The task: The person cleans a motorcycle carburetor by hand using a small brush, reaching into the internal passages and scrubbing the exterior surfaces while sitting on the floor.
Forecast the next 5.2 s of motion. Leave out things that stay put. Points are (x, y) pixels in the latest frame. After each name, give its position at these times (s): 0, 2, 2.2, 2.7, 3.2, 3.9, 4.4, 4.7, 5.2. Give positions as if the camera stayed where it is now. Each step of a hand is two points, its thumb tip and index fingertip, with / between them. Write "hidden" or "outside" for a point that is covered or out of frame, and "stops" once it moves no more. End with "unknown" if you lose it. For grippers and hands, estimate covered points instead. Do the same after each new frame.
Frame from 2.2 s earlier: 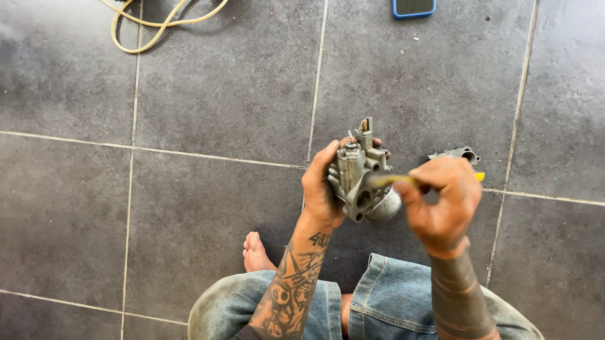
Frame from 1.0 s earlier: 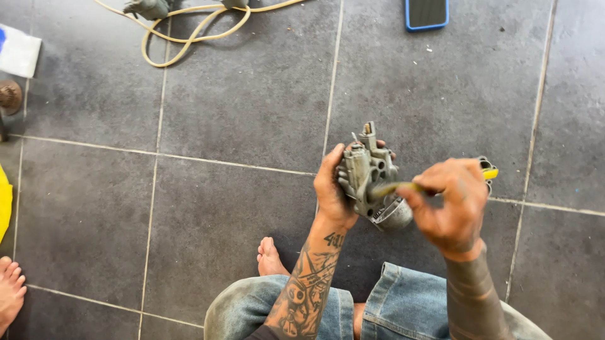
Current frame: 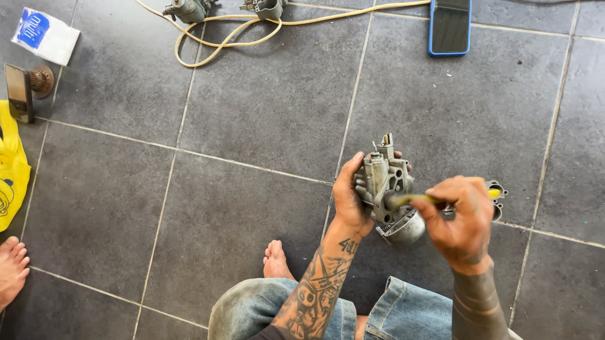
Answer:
gray metal carburetor body: (383, 184) (306, 212) (339, 209) (391, 206) (389, 208) (400, 212) (399, 216) (407, 221) (406, 222)
small yellow-handled brush: (442, 198) (419, 162) (443, 217) (469, 210) (464, 207) (471, 233) (477, 229) (460, 235) (495, 233)
left hand: (359, 153)/(399, 155) (278, 229)/(288, 213) (320, 195)/(343, 181) (373, 182)/(399, 178) (369, 179)/(406, 184) (381, 184)/(415, 191) (384, 187)/(409, 190) (390, 190)/(417, 197) (394, 192)/(422, 195)
right hand: (415, 205)/(432, 199) (349, 255)/(344, 223) (398, 239)/(399, 218) (439, 198)/(447, 202) (452, 202)/(453, 206) (439, 239)/(445, 239) (442, 222)/(454, 227) (430, 233)/(441, 235) (460, 227)/(469, 231)

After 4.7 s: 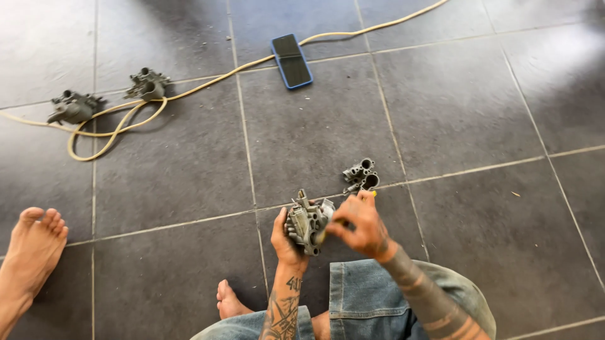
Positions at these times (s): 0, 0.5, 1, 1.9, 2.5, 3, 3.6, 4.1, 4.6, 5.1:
gray metal carburetor body: (305, 225) (308, 226) (311, 228) (316, 226) (321, 226) (319, 224) (314, 231) (315, 231) (318, 231) (324, 230)
small yellow-handled brush: (344, 217) (365, 205) (367, 199) (347, 228) (351, 226) (366, 207) (363, 209) (355, 221) (353, 228) (352, 225)
left hand: (282, 206)/(306, 203) (288, 206)/(312, 200) (286, 209)/(311, 205) (293, 211)/(322, 203) (302, 206)/(328, 206) (299, 204)/(324, 202) (293, 210)/(313, 205) (292, 214)/(321, 207) (293, 215)/(321, 207) (305, 215)/(322, 210)
right hand: (323, 226)/(334, 224) (340, 212)/(351, 212) (341, 204)/(353, 204) (322, 241)/(333, 239) (332, 234)/(340, 234) (348, 207)/(356, 210) (338, 214)/(350, 214) (328, 232)/(338, 230) (325, 245)/(333, 240) (332, 235)/(340, 231)

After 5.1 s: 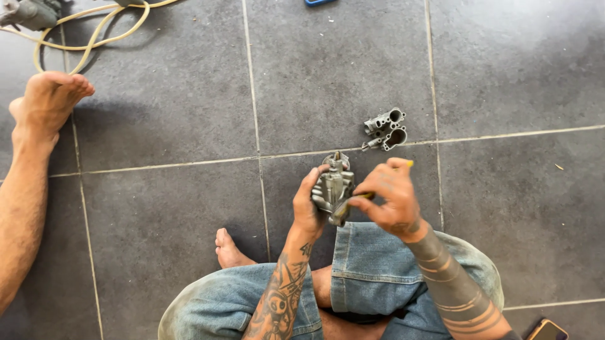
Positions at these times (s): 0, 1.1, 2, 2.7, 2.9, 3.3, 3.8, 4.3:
gray metal carburetor body: (334, 189) (329, 187) (330, 193) (342, 201) (345, 202) (342, 198) (341, 196) (341, 216)
small yellow-handled brush: (371, 192) (374, 189) (391, 179) (396, 164) (399, 164) (397, 162) (395, 157) (393, 198)
left hand: (314, 170)/(334, 166) (308, 165)/(342, 160) (311, 168)/(344, 162) (327, 171)/(347, 169) (332, 172)/(353, 171) (327, 167)/(351, 173) (326, 165)/(358, 172) (328, 184)/(354, 187)
right hand: (346, 202)/(355, 196) (345, 198)/(357, 194) (362, 180)/(372, 183) (372, 161)/(384, 167) (373, 162)/(382, 166) (374, 163)/(385, 162) (376, 153)/(383, 158) (368, 191)/(378, 189)

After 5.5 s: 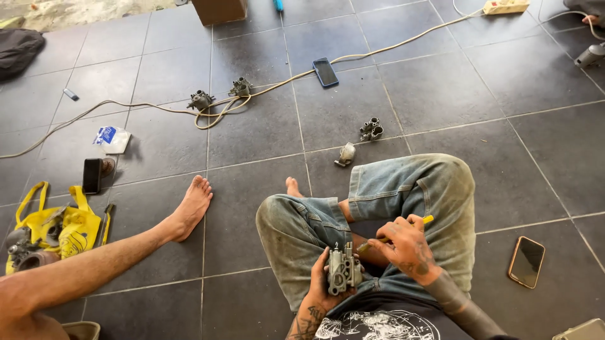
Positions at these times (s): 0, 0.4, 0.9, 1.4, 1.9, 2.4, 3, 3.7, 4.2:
gray metal carburetor body: (343, 269) (328, 276) (317, 280) (317, 251) (375, 240) (387, 245) (386, 261) (403, 261) (405, 223)
small yellow-handled brush: (392, 235) (367, 238) (415, 211) (391, 179) (448, 209) (438, 199) (432, 197) (442, 149) (449, 134)
left hand: (329, 246)/(359, 257) (312, 256)/(340, 265) (297, 261)/(329, 262) (290, 238)/(325, 228) (346, 219)/(386, 216) (357, 225)/(390, 219) (354, 240)/(374, 244) (371, 240)/(401, 228) (372, 202)/(410, 189)
right hand: (368, 243)/(380, 241) (344, 243)/(358, 246) (396, 223)/(398, 219) (392, 173)/(386, 177) (442, 222)/(435, 207) (426, 209)/(429, 204) (422, 222)/(423, 212) (428, 165)/(435, 154) (434, 158)/(457, 139)

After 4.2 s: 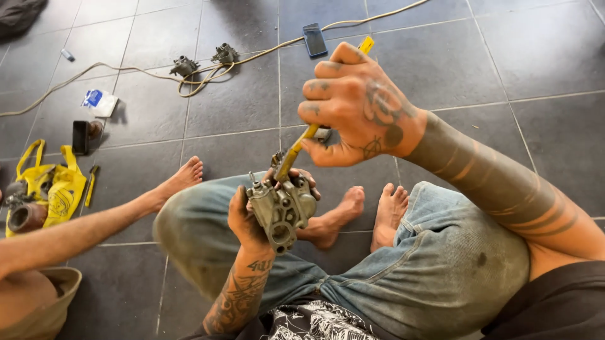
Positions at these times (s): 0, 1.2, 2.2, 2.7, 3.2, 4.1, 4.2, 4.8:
gray metal carburetor body: (282, 208) (335, 169) (281, 179) (328, 183) (326, 186) (327, 176) stops
small yellow-handled brush: (320, 115) (442, 97) (326, 140) (356, 147) (359, 148) (356, 141) stops
left hand: (246, 184)/(294, 173) (309, 154)/(330, 114) (243, 166)/(278, 127) (297, 164)/(332, 133) (293, 165)/(330, 140) (298, 153)/(329, 133) (301, 152)/(329, 131) (300, 148)/(329, 134)
right hand: (300, 142)/(331, 122) (436, 100)/(439, 107) (324, 148)/(318, 133) (352, 151)/(353, 140) (358, 149)/(360, 142) (351, 147)/(349, 138) (349, 147)/(349, 140) (350, 150)/(350, 144)

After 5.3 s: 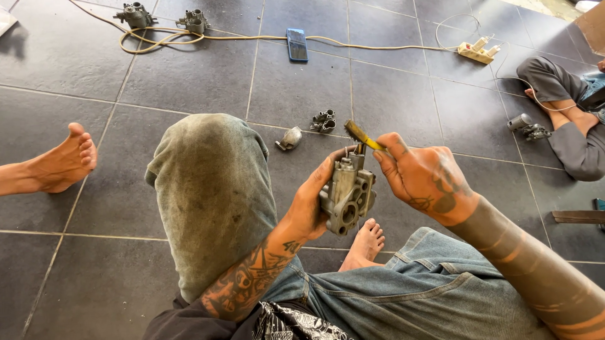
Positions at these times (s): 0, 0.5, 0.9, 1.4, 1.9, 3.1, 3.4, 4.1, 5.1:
gray metal carburetor body: (348, 193) (342, 196) (340, 197) (339, 205) (346, 206) (346, 209) (344, 205) (340, 202) (339, 198)
small yellow-handled brush: (387, 153) (392, 162) (394, 164) (398, 172) (399, 169) (406, 168) (403, 163) (394, 170) (382, 170)
left hand: (330, 159)/(357, 147) (323, 164)/(354, 148) (319, 161)/(357, 151) (317, 166)/(356, 157) (327, 175)/(361, 159) (321, 176)/(364, 159) (321, 173)/(359, 157) (315, 171)/(354, 155) (322, 166)/(350, 153)
right hand: (381, 156)/(383, 150) (389, 167)/(387, 156) (390, 169)/(385, 160) (396, 176)/(397, 166) (395, 174)/(397, 163) (404, 176)/(397, 162) (399, 169)/(403, 155) (389, 174)/(391, 167) (378, 173)/(386, 171)

